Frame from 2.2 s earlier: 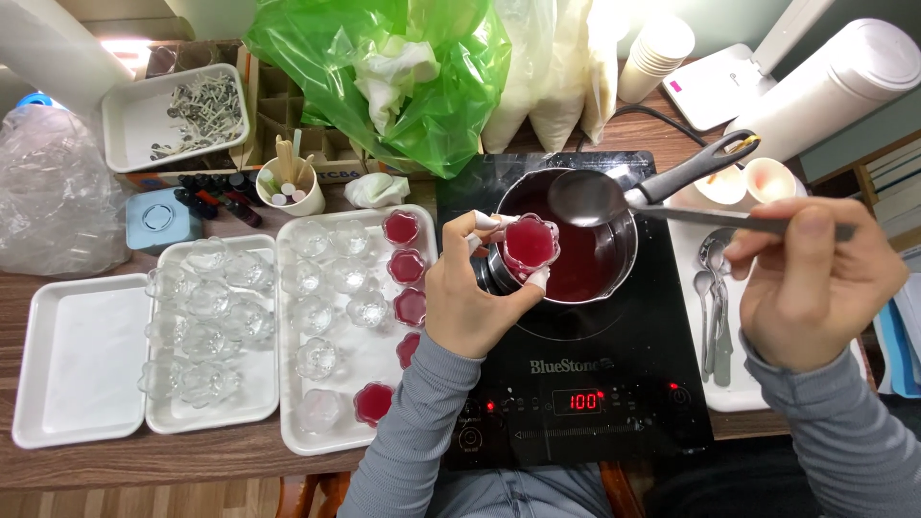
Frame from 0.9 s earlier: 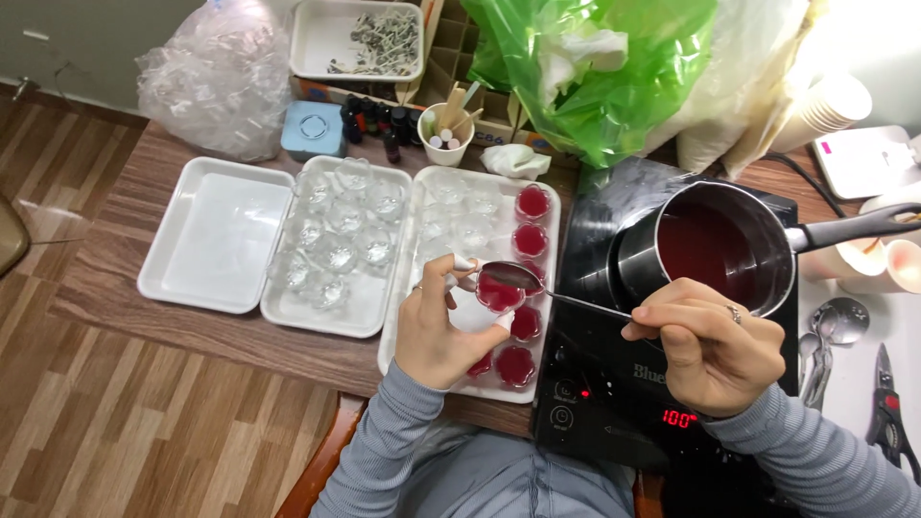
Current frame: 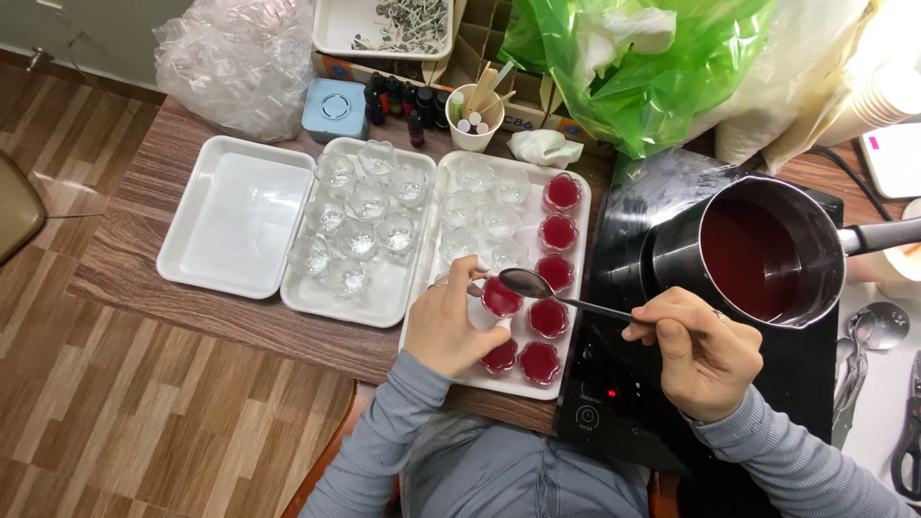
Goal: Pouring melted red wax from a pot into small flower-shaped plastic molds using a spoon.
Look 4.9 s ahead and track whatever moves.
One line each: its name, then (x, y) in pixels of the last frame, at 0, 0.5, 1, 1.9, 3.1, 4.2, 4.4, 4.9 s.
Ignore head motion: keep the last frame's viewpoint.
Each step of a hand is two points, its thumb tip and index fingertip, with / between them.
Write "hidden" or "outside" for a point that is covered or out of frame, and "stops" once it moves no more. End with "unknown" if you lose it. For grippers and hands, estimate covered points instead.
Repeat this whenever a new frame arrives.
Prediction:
metal spoon: (593, 307) (593, 301) (592, 296) (592, 302) (576, 315) (581, 296) (579, 295) (579, 285)
left hand: (502, 324)/(478, 265) (502, 322)/(486, 257) (498, 326)/(491, 262) (496, 326)/(494, 267) (488, 270)/(519, 242) (500, 284)/(552, 215) (499, 288)/(547, 211) (502, 279)/(545, 197)
right hand: (662, 313)/(645, 307) (664, 305)/(649, 303) (664, 300)/(649, 298) (657, 303)/(643, 300) (626, 326)/(617, 324) (632, 310)/(625, 307) (614, 312)/(611, 307) (619, 310)/(618, 303)

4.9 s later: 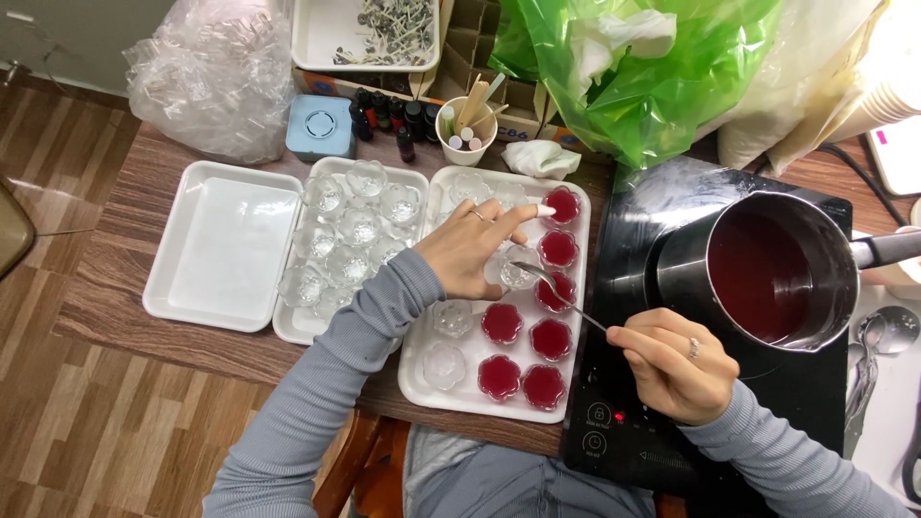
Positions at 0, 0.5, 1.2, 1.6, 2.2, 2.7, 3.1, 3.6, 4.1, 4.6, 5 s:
metal spoon: (576, 308) (644, 332) (773, 336) (836, 309) (789, 315) (808, 309) (853, 301) (894, 303) (903, 348) (864, 293) (814, 314)
flower-shaped plastic mold: (517, 268) (571, 292) (668, 340) (681, 320) (697, 323) (703, 324) (758, 312) (798, 285) (799, 283) (768, 285) (722, 309)
left hand: (497, 297)/(538, 212) (549, 322)/(562, 195) (656, 372)/(614, 266) (665, 354)/(631, 263) (676, 354)/(658, 276) (677, 355)/(653, 275) (729, 346)/(702, 248) (766, 316)/(742, 211) (765, 312)/(742, 215) (734, 319)/(698, 228) (695, 341)/(658, 258)
right hand: (618, 334)/(617, 326) (748, 395)/(733, 362) outside/(881, 361) outside/(916, 342) (891, 343)/(858, 332) (920, 347)/(888, 336) outside outside outside outside (906, 337)/(872, 327)

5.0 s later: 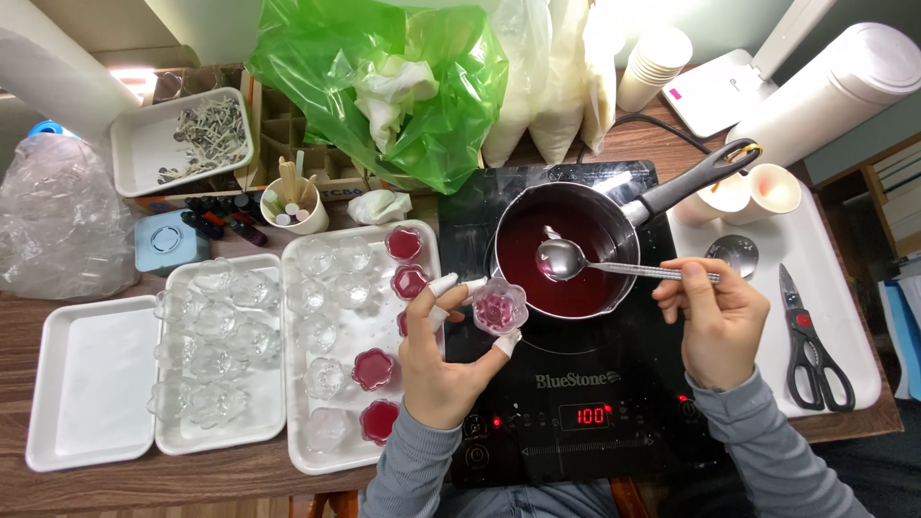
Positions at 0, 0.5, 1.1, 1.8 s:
metal spoon: (626, 269) (610, 265) (648, 233) (655, 237)
flower-shaped plastic mold: (499, 307) (501, 304) (526, 276) (543, 257)
left hand: (511, 334)/(447, 277) (515, 332)/(446, 273) (537, 307)/(477, 237) (557, 285)/(495, 209)
right hand: (691, 266)/(670, 265) (693, 260)/(671, 259) (748, 230)/(725, 229) (760, 229)/(724, 237)

